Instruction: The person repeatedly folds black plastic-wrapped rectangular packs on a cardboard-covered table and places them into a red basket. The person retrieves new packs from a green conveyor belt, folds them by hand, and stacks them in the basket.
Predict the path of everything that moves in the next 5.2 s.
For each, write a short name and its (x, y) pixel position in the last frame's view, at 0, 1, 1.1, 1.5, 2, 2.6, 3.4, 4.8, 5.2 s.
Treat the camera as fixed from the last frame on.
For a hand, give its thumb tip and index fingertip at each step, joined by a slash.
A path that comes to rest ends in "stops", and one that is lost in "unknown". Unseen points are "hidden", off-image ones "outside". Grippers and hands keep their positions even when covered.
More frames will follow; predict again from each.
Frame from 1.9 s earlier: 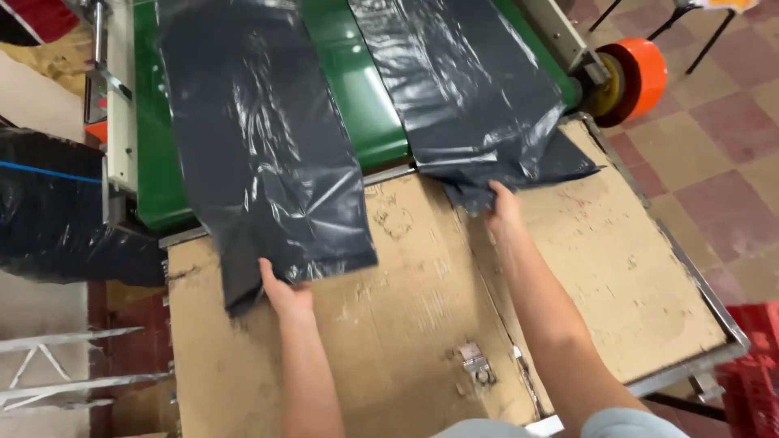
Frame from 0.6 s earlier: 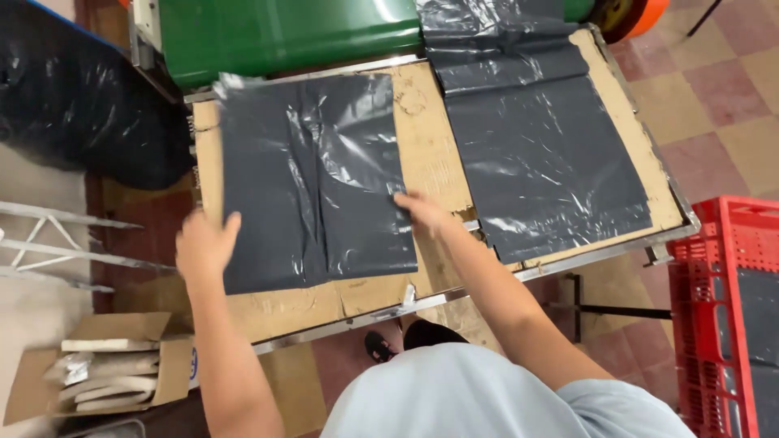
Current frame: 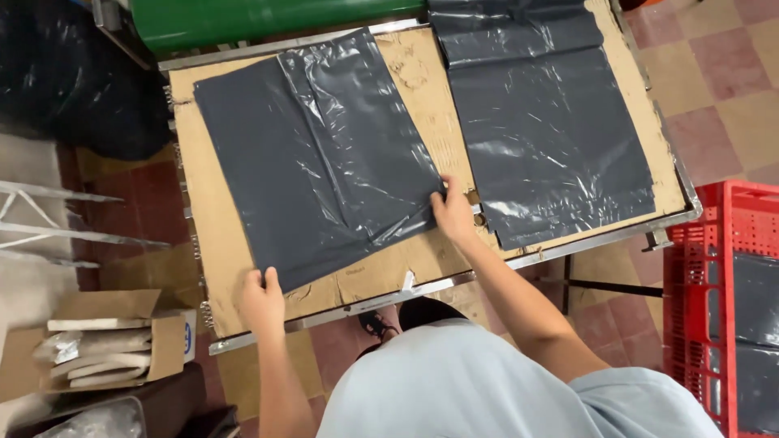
black plastic bag pack: (316, 156) (329, 176) (328, 180) (340, 224) (349, 226) (363, 213) (358, 209) (334, 228) (334, 228)
black plastic bag pack: (538, 112) (538, 112) (538, 112) (538, 112) (538, 112) (538, 112) (538, 112) (567, 91) (581, 70)
left hand: (273, 271)/(265, 279) (341, 174)/(327, 161) (299, 162)/(316, 160) (193, 201)/(216, 188) (296, 177)/(294, 164) (305, 196)/(291, 186) (353, 304)/(318, 260) (564, 221)/(550, 181) (569, 228)/(545, 191)
right hand: (427, 200)/(439, 183) (353, 91)/(352, 76) (351, 92)/(347, 79) (420, 203)/(415, 203) (390, 159)/(387, 143) (391, 138)/(391, 129) (394, 218)/(393, 185) (619, 157)/(655, 156) (645, 103)/(648, 94)

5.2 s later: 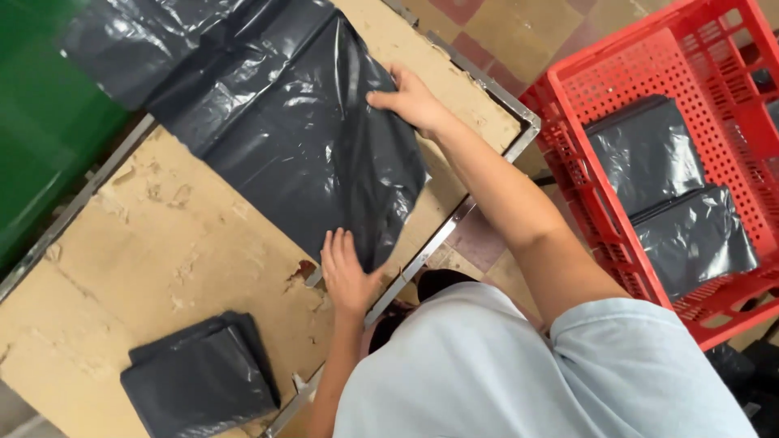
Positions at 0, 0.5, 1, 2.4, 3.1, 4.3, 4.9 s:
black plastic bag pack: (280, 109) (317, 330) (284, 204) (282, 149) (317, 200) (368, 178) (311, 308)
left hand: (389, 258)/(349, 233) outside/(373, 430) (85, 212)/(144, 186) (179, 186)/(236, 163) (275, 245)/(234, 242) (325, 181)/(298, 183) (271, 353)/(255, 349)
right hand: (368, 98)/(371, 78) (532, 233)/(525, 209) (377, 96)/(380, 82) (299, 82)/(288, 48) (419, 159)/(410, 160) (420, 198)/(410, 202) (348, 255)/(341, 236)

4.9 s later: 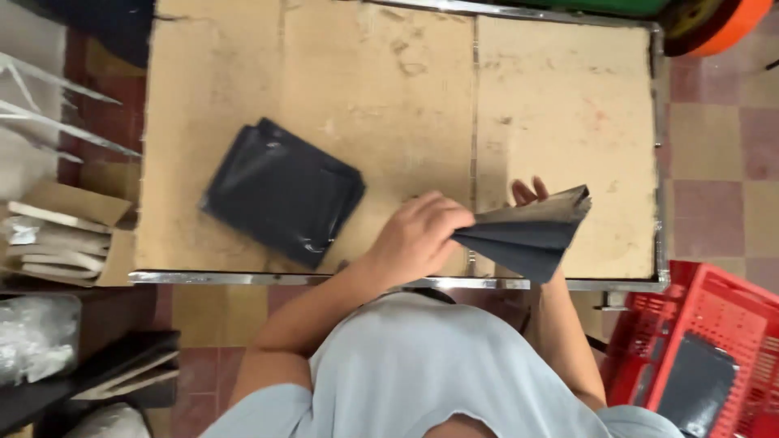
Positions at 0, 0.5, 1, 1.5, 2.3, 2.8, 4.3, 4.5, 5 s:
black plastic bag pack: (284, 192) (282, 187) (299, 182) (332, 214) outside hidden hidden hidden hidden
black plastic bag pack: (529, 234) (269, 195) (287, 188) (335, 215) outside outside outside outside hidden
left hand: (457, 230)/(471, 217) (210, 179)/(198, 161) (255, 156)/(236, 138) (315, 192)/(317, 174) outside/(708, 431) (639, 435)/(636, 415) (459, 305)/(465, 302) (373, 291)/(379, 285) (309, 240)/(314, 233)
right hand: (504, 227)/(509, 211) (311, 207)/(316, 201) (314, 205)/(320, 201) (351, 216)/(402, 152) outside outside (520, 281)/(536, 265) (458, 229)/(489, 211) (454, 227)/(485, 205)

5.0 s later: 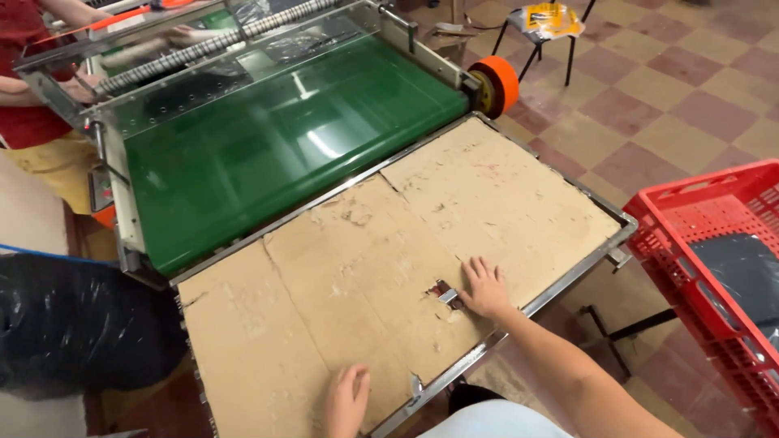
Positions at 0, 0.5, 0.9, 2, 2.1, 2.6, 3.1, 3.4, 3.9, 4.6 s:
black plastic bag pack: hidden hidden (248, 94) (248, 94) (248, 94) (252, 159) (284, 334) (339, 382) (324, 417) (322, 427)
black plastic bag pack: hidden hidden hidden (346, 50) (346, 50) (389, 116) (468, 207) stops
left hand: (366, 377)/(366, 370) (342, 349)/(333, 340) (334, 345)/(329, 341) (266, 225)/(277, 230) (262, 223)/(275, 228) (265, 240)/(265, 250) (309, 398)/(303, 392) outside outside outside
right hand: (457, 291)/(464, 261) (455, 292)/(458, 257) (450, 285)/(456, 256) (415, 152)/(413, 160) (411, 144)/(409, 153) (418, 155)/(423, 159) (493, 304)/(456, 322) (446, 359)/(438, 360) (441, 391)/(444, 353) (440, 388)/(437, 352)

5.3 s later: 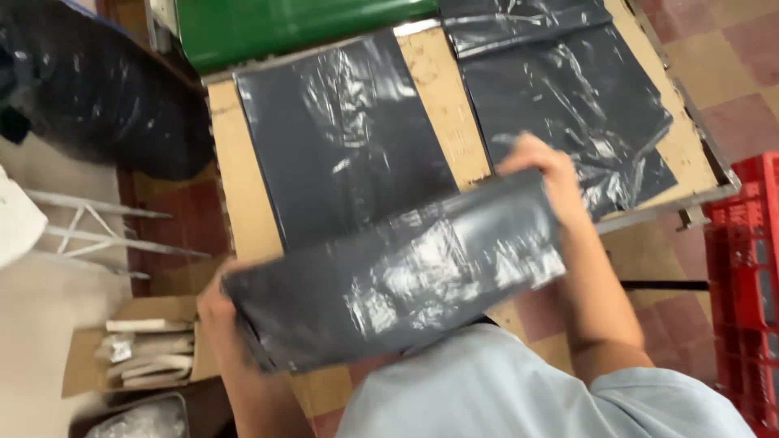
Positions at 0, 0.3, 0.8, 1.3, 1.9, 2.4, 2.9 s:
black plastic bag pack: (371, 219) (346, 118) (344, 80) (332, 76) (341, 106) (344, 104) (351, 171)
left hand: (228, 270)/(254, 258) (211, 138)/(235, 141) (300, 244)/(294, 261) (351, 187)/(333, 163) (356, 153)/(345, 135) (260, 132)/(305, 133) (258, 181)/(276, 182)
right hand: (532, 174)/(502, 176) (410, 66)/(404, 67) (444, 187)/(452, 162) (361, 176)/(346, 159) (377, 87)/(396, 60) (404, 104)/(402, 84) (433, 174)/(426, 164)

